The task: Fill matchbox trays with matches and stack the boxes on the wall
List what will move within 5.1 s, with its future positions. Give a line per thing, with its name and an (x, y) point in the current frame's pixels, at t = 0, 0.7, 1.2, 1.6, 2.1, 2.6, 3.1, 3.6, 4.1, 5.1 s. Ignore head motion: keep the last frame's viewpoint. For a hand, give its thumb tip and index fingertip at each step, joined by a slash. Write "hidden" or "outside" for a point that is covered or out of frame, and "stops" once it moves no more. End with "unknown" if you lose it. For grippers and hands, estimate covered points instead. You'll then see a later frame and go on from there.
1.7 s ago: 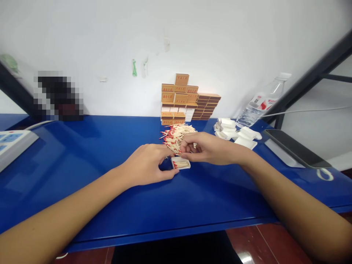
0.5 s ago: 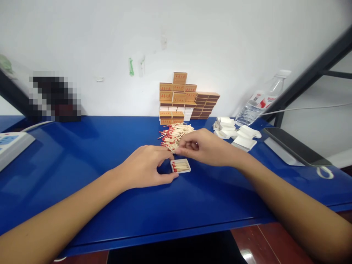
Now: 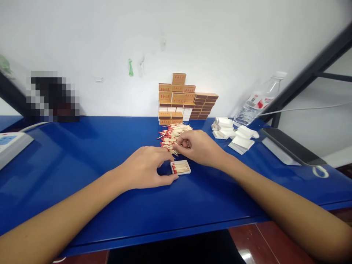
white matchbox tray: (180, 168) (179, 165) (179, 165) (178, 165) (179, 165) (179, 165) (180, 172) (179, 171) (179, 169) (177, 161)
red-tipped matchstick: (174, 147) (176, 161) (176, 161) (176, 163) (176, 163) (177, 162) hidden hidden hidden hidden
left hand: (176, 175)/(171, 168) (175, 171)/(165, 168) (174, 171)/(166, 168) (174, 171)/(165, 168) (174, 171)/(166, 167) (174, 172)/(166, 168) (175, 180)/(169, 173) (175, 178)/(169, 171) (174, 177)/(168, 170) (173, 167)/(168, 163)
right hand: (176, 147)/(183, 152) (179, 164)/(183, 166) (180, 163)/(186, 164) (178, 166)/(182, 166) (182, 164)/(185, 165) (183, 162)/(183, 166) (178, 153)/(184, 154) (179, 149)/(178, 150) (181, 149)/(186, 152) (190, 155)/(191, 157)

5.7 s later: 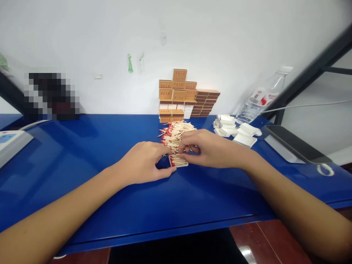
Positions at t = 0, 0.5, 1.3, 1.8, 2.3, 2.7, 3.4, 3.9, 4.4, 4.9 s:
red-tipped matchstick: hidden (188, 148) (188, 147) (177, 156) (178, 161) (177, 161) hidden hidden hidden hidden
right hand: (184, 157)/(186, 160) (190, 146)/(189, 148) (193, 147)/(194, 149) (184, 158)/(183, 161) (184, 162)/(185, 165) (183, 162)/(183, 165) (187, 156)/(184, 160) (191, 151)/(189, 153) (187, 153)/(188, 153) (192, 154)/(193, 156)

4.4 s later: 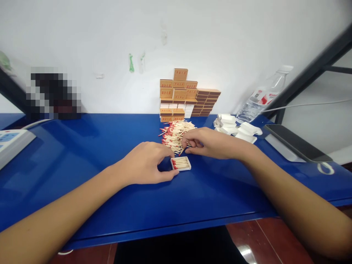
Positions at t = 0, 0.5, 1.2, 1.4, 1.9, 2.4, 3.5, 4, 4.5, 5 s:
white matchbox tray: (181, 164) (180, 163) (180, 163) (180, 163) (180, 162) (178, 154) (180, 162) (183, 163) (183, 164) (181, 161)
red-tipped matchstick: (183, 150) (184, 152) (180, 157) (180, 160) hidden hidden hidden hidden hidden hidden
left hand: (176, 171)/(171, 165) (175, 170)/(168, 165) (175, 169)/(170, 164) (175, 169)/(168, 165) (175, 168)/(169, 164) (174, 160)/(169, 156) (175, 168)/(171, 163) (179, 171)/(175, 165) (177, 170)/(174, 164) (176, 168)/(173, 162)
right hand: (188, 152)/(188, 152) (192, 153)/(194, 155) (186, 158)/(187, 159) (185, 160)/(187, 161) (182, 154)/(178, 155) (181, 152)/(182, 150) (186, 154)/(188, 157) (195, 147)/(201, 148) (199, 148)/(204, 150) (196, 155)/(198, 157)

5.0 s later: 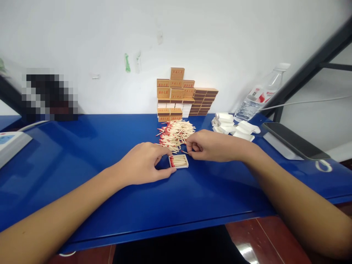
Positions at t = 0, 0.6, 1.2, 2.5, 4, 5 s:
red-tipped matchstick: (186, 153) (188, 148) (186, 148) (190, 149) (182, 151) (178, 158)
right hand: (194, 155)/(195, 157) (195, 149)/(197, 150) (192, 151)/(198, 152) (192, 150)/(199, 149) (192, 155)/(194, 154) (185, 163)/(188, 163)

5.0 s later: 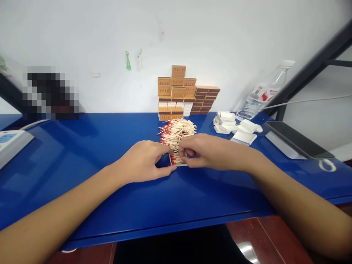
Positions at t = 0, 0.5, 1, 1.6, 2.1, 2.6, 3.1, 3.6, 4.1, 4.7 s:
red-tipped matchstick: hidden hidden hidden hidden hidden hidden hidden (194, 150) (189, 149) (179, 155)
right hand: (186, 162)/(189, 162) (185, 162)/(190, 163) (187, 161)/(192, 164) (183, 161)/(188, 163) (189, 162)/(196, 163) (187, 157)/(190, 160) (178, 158)/(183, 159) (192, 146)/(202, 146) (193, 150)/(198, 153) (186, 154)/(191, 157)

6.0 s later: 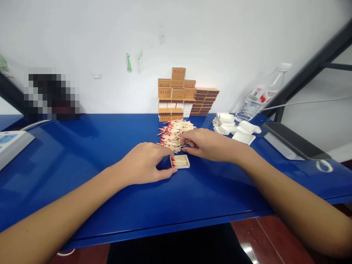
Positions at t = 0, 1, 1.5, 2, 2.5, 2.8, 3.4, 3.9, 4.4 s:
red-tipped matchstick: hidden hidden hidden hidden hidden hidden (184, 140) (186, 142) (179, 156)
right hand: (186, 149)/(187, 150) (185, 159)/(186, 160) (186, 140)/(194, 143) (191, 146)/(196, 148) (184, 148)/(191, 151) (181, 146)/(189, 149) (188, 142)/(193, 144) (191, 145)/(193, 146) (189, 160)/(189, 160)

